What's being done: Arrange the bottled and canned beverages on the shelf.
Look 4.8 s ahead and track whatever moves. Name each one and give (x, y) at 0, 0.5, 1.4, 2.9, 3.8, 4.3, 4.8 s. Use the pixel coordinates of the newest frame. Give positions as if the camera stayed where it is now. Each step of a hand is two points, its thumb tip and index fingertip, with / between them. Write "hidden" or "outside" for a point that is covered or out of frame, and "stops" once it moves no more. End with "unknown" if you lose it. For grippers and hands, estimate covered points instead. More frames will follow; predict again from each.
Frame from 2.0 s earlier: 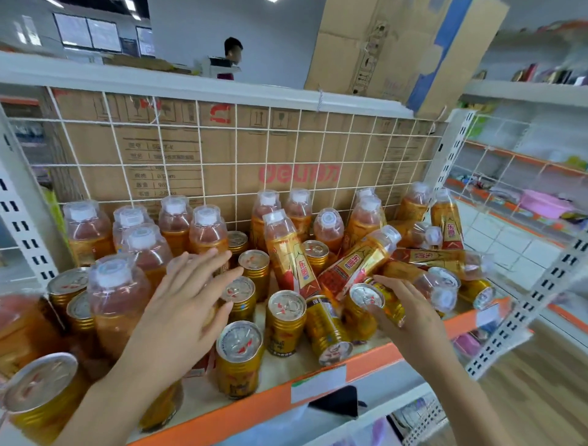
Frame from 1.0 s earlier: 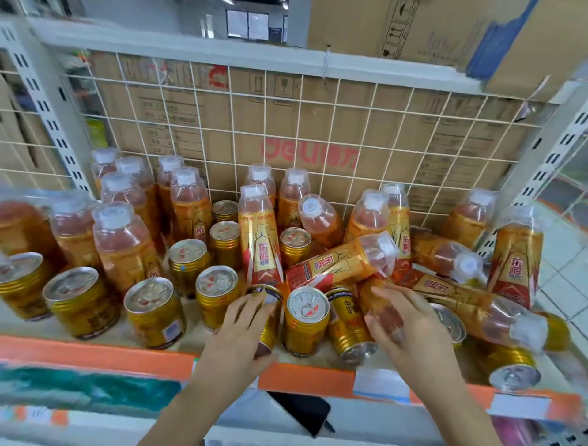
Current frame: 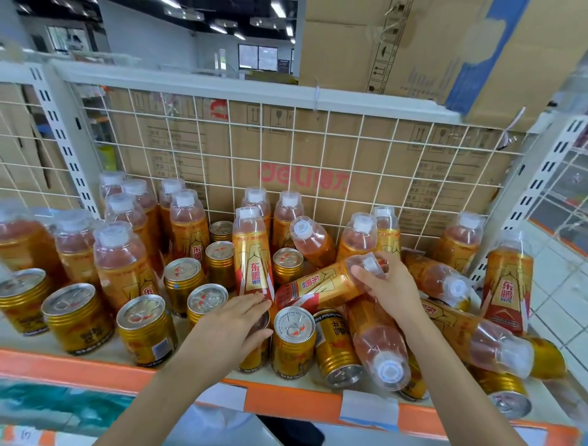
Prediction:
gold drink can: (254, 342) (248, 331) stops
orange drink bottle with clear cap: (331, 283) (317, 272) (299, 273) (295, 270) stops
orange drink bottle with clear cap: (313, 242) (313, 242) (313, 242) (332, 234) (332, 228) stops
gold drink can: (336, 348) (336, 348) (336, 348) (336, 348) (336, 348) (336, 348) (328, 338)
left hand: (280, 322)/(278, 288) (254, 241)/(237, 203) (256, 251)/(253, 227) (303, 230)/(309, 222) (313, 268)/(320, 243) (316, 362)/(326, 336) (343, 402)/(340, 352)
right hand: (351, 266)/(371, 249) (313, 259)/(322, 224) (294, 259)/(302, 224) (333, 214)/(327, 202) (371, 227)/(364, 205) (388, 364)/(372, 320) (380, 391)/(369, 334)

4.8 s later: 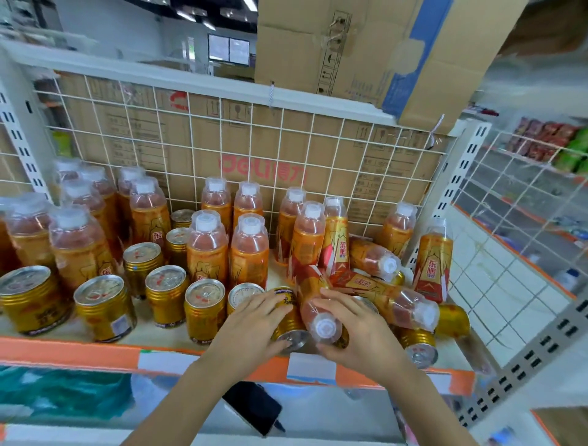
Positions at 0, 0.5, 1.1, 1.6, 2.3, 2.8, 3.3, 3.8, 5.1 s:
orange drink bottle with clear cap: (317, 302) (327, 278) (328, 270) (328, 266) (329, 258) stops
gold drink can: (288, 320) (290, 318) (288, 303) (288, 308) (288, 302) stops
orange drink bottle with clear cap: (372, 258) (372, 258) (372, 258) (372, 258) (372, 258) (369, 256) (374, 251) (363, 231) (363, 225)
orange drink bottle with clear cap: (334, 239) (334, 239) (334, 239) (334, 239) (334, 239) (334, 239) (334, 239) (334, 239) (345, 233)
left hand: (288, 361)/(288, 321) (295, 349)/(292, 327) (280, 272)/(291, 273) (311, 309)/(303, 266) (312, 283)/(318, 249) (342, 223)/(340, 212) (335, 216)/(337, 213) (341, 218)/(337, 202) (329, 212)/(334, 208)
right hand: (317, 346)/(310, 301) (332, 273)/(332, 249) (334, 244)/(330, 225) (332, 243)/(334, 211) (383, 256)/(389, 234) (371, 274)/(377, 241) (389, 253)/(388, 233) (368, 203)/(367, 190) (343, 237)/(343, 202)

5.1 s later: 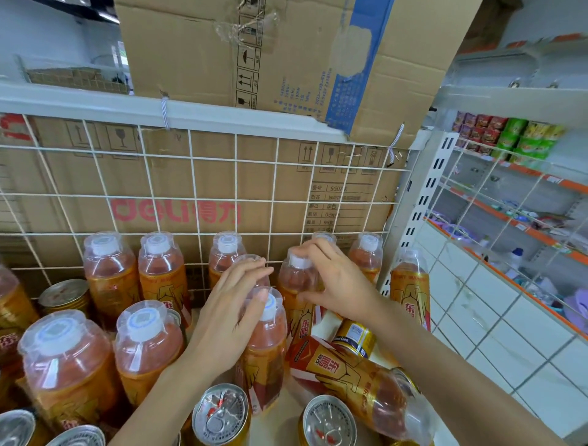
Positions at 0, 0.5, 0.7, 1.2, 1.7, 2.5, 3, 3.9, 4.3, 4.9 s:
orange drink bottle with clear cap: (360, 386) (360, 386) (360, 386) (370, 392) (343, 352) (338, 355) stops
orange drink bottle with clear cap: (410, 290) (410, 290) (410, 290) (410, 290) (410, 290) (406, 294) (410, 309) (398, 307) stops
gold drink can: (355, 337) (355, 337) (355, 337) (355, 337) (355, 337) (355, 337) (355, 337) (355, 337) (341, 323) (345, 329)
left hand: (266, 285)/(278, 265) (289, 319)/(309, 305) (371, 394)/(387, 363) (407, 439)/(413, 375) (342, 337)/(345, 287) (342, 310)/(328, 288) (340, 302)/(319, 286) (326, 302)/(313, 293) (327, 305)/(316, 295) (333, 330)/(318, 296)
right hand: (296, 296)/(291, 248) (344, 307)/(342, 274) (394, 341)/(394, 318) (429, 372)/(432, 341) (412, 363)/(423, 329) (391, 313)/(431, 274) (400, 329)/(437, 281) (401, 317)/(397, 298) (326, 321)/(351, 301) (328, 334)/(352, 311)

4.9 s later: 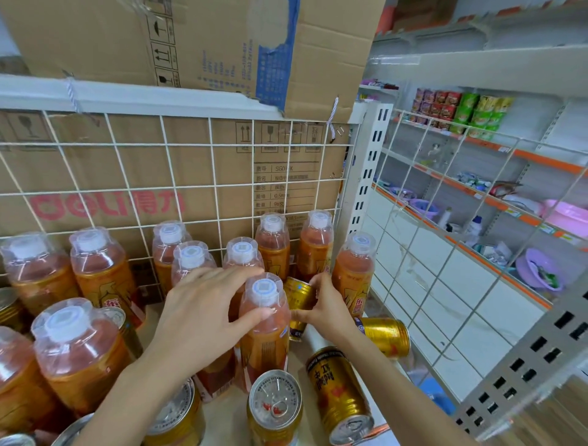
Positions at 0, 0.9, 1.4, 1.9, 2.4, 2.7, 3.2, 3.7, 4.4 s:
gold drink can: (338, 395) (338, 395) (354, 408) (340, 382) (335, 383) stops
gold drink can: (383, 337) (371, 351) (379, 348) (372, 341) (372, 345) (378, 344) (368, 343) (365, 336) (365, 336)
left hand: (272, 306)/(260, 276) (285, 350)/(300, 323) (364, 421)/(368, 362) (351, 358)/(360, 346) (334, 339)/(351, 323) (344, 379)/(352, 336) (332, 370)/(344, 345) (312, 415)/(326, 366) (302, 435)/(259, 376)
right hand: (284, 312)/(306, 288) (352, 348)/(352, 335) (386, 365)/(396, 334) (378, 358)/(383, 317) (358, 364)/(379, 328) (365, 363)/(393, 322) (354, 355)/(367, 317) (376, 361)/(386, 322) (308, 398)/(344, 351)

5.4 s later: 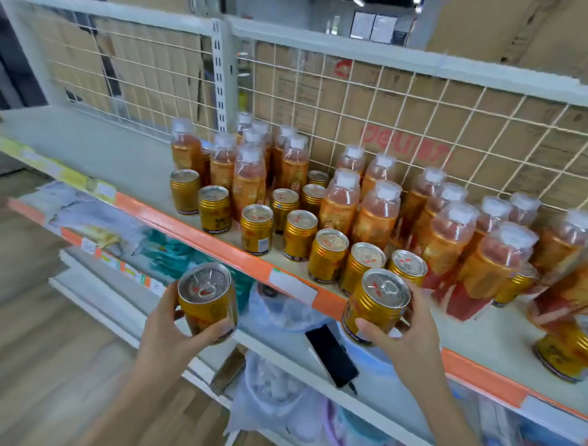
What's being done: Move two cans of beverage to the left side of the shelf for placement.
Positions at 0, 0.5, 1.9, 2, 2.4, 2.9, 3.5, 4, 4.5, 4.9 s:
gold drink can: (376, 306) (154, 251) outside outside outside (10, 85) (27, 104) (11, 101) stops
gold drink can: (208, 302) outside outside outside outside outside outside (4, 99) outside outside
left hand: (230, 336)/(206, 278) outside outside outside outside outside outside/(11, 90) outside/(12, 106) outside outside
right hand: (353, 326)/(384, 281) (124, 269)/(162, 225) outside outside outside outside/(9, 73) (10, 106)/(26, 94) outside/(14, 93) outside/(16, 89) outside/(5, 97)

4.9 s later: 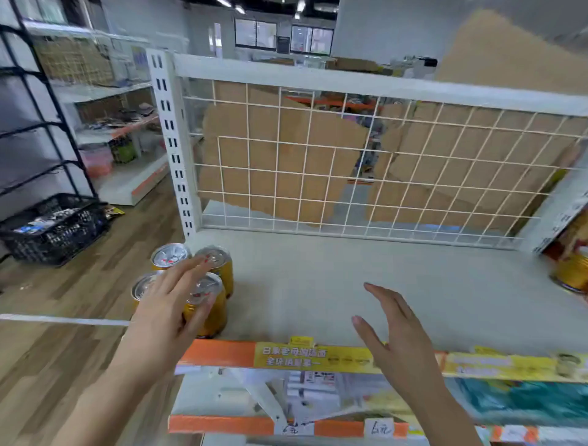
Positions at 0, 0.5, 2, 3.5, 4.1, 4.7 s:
gold drink can: hidden outside outside (545, 318) (358, 368) (304, 270)
gold drink can: hidden outside outside outside (405, 285) (293, 266)
left hand: (214, 294)/(215, 267) (430, 362)/(408, 329) outside/(587, 244) (457, 337)/(429, 296) (325, 381)/(283, 355) (295, 296)/(257, 271)
right hand: (356, 316)/(358, 281) outside outside (548, 324)/(565, 282) (386, 313)/(381, 269) (287, 290)/(274, 256)

